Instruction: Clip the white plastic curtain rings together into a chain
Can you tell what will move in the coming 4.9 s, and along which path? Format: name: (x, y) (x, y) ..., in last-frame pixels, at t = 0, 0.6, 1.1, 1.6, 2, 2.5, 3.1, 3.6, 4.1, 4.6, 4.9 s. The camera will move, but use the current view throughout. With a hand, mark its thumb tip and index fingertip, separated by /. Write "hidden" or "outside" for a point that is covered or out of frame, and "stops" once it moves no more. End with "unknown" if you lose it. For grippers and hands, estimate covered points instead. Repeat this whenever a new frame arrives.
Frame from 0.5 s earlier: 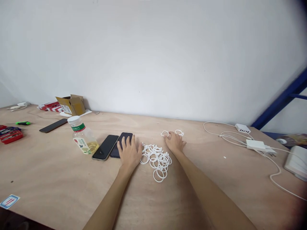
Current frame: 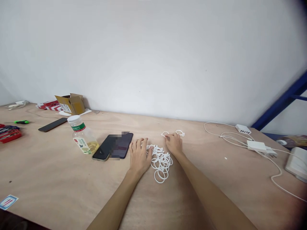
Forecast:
white plastic curtain ring: (165, 134) (169, 148) (169, 159) (166, 163) (170, 167) (171, 169) (174, 176) stops
white plastic curtain ring: (181, 134) (181, 134) (181, 134) (181, 134) (181, 134) (181, 134) (181, 133) (180, 136) (171, 150) (169, 157) (173, 161)
left hand: (150, 147)/(148, 139) (163, 156)/(159, 145) (172, 165)/(166, 156) (171, 166)/(163, 165) (175, 171)/(165, 172) (175, 171)/(166, 172) (163, 160)/(163, 147) (163, 160)/(164, 149) (166, 159)/(165, 147) (170, 162)/(168, 151) (173, 168)/(171, 154)
right hand: (166, 137)/(165, 136) (175, 150)/(173, 153) (176, 157)/(175, 162) (173, 156)/(171, 158) (172, 156)/(173, 160) (172, 156)/(173, 162) (180, 138)/(179, 132) (181, 139)/(180, 139) (173, 154)/(174, 156) (174, 158)/(173, 155) (179, 154)/(175, 154)

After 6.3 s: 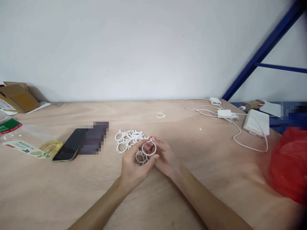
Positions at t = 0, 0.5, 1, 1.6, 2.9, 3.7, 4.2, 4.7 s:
white plastic curtain ring: (160, 115) (160, 115) (161, 117) (149, 133) (145, 146) (147, 147) (144, 144) hidden
left hand: (153, 153)/(148, 140) (147, 148)/(147, 138) (141, 144)/(143, 136) (139, 140)/(141, 134) (147, 150)/(148, 134) (150, 151)/(147, 138) (147, 148)/(147, 136) (122, 173)/(115, 149)
right hand: (150, 137)/(151, 143) (153, 134)/(151, 133) (160, 120)/(159, 120) (151, 127)/(145, 134) (148, 136)/(145, 134) (150, 136)/(148, 142) (149, 136)/(147, 139) (168, 156)/(165, 147)

